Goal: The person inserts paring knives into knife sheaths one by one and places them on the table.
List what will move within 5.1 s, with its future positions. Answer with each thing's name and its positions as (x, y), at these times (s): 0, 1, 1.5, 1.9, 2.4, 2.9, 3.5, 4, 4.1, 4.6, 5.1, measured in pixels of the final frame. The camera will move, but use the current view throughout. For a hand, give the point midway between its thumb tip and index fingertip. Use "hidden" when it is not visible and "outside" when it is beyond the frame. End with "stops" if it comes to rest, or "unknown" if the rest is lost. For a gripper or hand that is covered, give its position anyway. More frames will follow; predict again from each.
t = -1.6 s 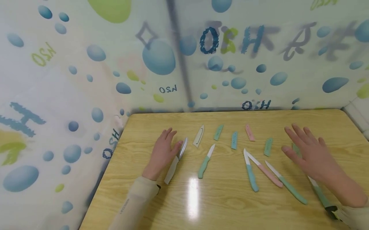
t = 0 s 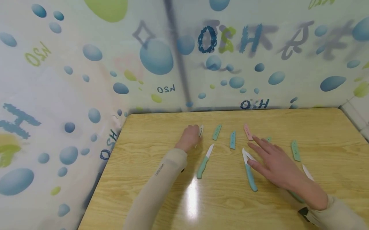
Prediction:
cream-handled steel paring knife: (175, 160) (175, 160) (175, 160) (175, 160) (175, 160) (175, 160) (181, 160) (181, 159) (181, 158) (181, 159) (199, 154)
cream knife sheath: (200, 134) (197, 132) (186, 133) (168, 133) (153, 137) (155, 137) (158, 137) (160, 136) (159, 136) (160, 135) (159, 131)
left hand: (196, 136) (197, 134) (187, 132) (168, 130) (154, 134) (156, 133) (158, 134) (160, 133) (160, 133) (159, 132) (159, 128)
right hand: (246, 153) (234, 155) (227, 158) (203, 168) (180, 172) (163, 180) (175, 178) (179, 171) (178, 169) (183, 167) (201, 157)

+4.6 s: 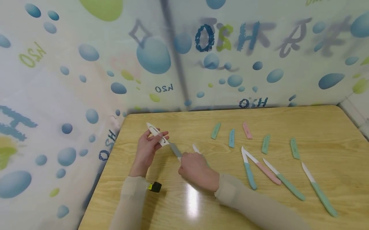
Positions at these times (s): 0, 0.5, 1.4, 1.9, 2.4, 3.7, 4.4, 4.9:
cream-handled steel paring knife: (180, 158) (198, 154) (230, 154) (230, 155) (230, 155) (227, 155) (225, 157) (224, 155)
cream knife sheath: (158, 135) (158, 131) (180, 133) (185, 133) (185, 134) (195, 137) (198, 140) (199, 139)
small green-handled paring knife: (202, 157) (203, 158) (208, 162) stops
left hand: (157, 131) (157, 128) (179, 128) (182, 129) (182, 128) (194, 133) (197, 136) (198, 135)
right hand: (182, 167) (199, 157) (227, 159) (227, 159) (227, 158) (224, 159) stops

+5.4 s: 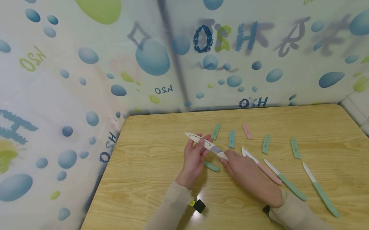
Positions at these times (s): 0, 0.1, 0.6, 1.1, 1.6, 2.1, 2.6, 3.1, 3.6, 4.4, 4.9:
cream-handled steel paring knife: (223, 155) (223, 155) (222, 155) (221, 155) (221, 155) (209, 159) (179, 160) (171, 157) stops
cream knife sheath: (200, 141) (200, 141) (202, 143) (204, 143) (205, 144) (197, 141) (182, 142) (179, 142) (177, 143) stops
left hand: (199, 136) (200, 137) (202, 139) (203, 139) (205, 141) (197, 139) (181, 141) (175, 143) (172, 145) (180, 139) (210, 129)
right hand: (221, 160) (221, 160) (221, 160) (221, 160) (220, 160) (214, 158) (220, 158) (221, 159) (220, 161) (219, 160) (234, 148)

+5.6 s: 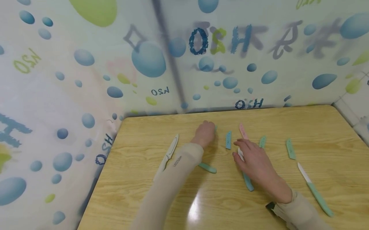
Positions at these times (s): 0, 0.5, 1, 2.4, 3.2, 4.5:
small green-handled paring knife: (202, 165) (202, 165) (202, 165) (195, 165) (198, 164) (215, 158)
small green knife sheath: (215, 130) (211, 132) (209, 133) (185, 133) (176, 134) (185, 139)
left hand: (209, 131) (207, 135) (205, 137) (185, 129) (177, 131) (185, 136)
right hand: (232, 149) (231, 149) (230, 151) (198, 167) (204, 166) (216, 160)

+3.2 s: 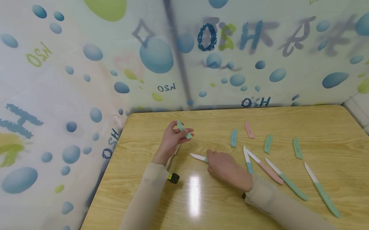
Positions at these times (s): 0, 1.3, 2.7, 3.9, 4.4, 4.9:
small green-handled paring knife: (207, 160) (225, 154) stops
small green knife sheath: (184, 130) (193, 135) (199, 140) (201, 141) (202, 142) (204, 142)
left hand: (183, 127) (191, 133) (197, 137) (199, 139) (201, 139) (203, 140)
right hand: (209, 163) (221, 158) stops

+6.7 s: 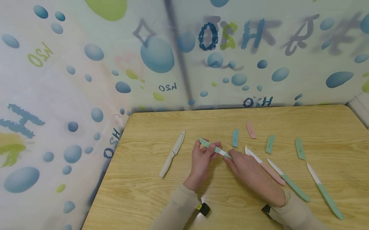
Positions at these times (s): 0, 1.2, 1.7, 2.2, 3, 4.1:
small green-handled paring knife: (227, 155) (228, 155) (227, 155) (220, 153) (194, 156) (191, 154)
small green knife sheath: (210, 145) (214, 147) (215, 147) (210, 143) (195, 143) (195, 147)
left hand: (209, 143) (213, 144) (214, 145) (209, 140) (193, 140) (232, 136)
right hand: (225, 160) (225, 160) (224, 159) (222, 158) (236, 160) (265, 149)

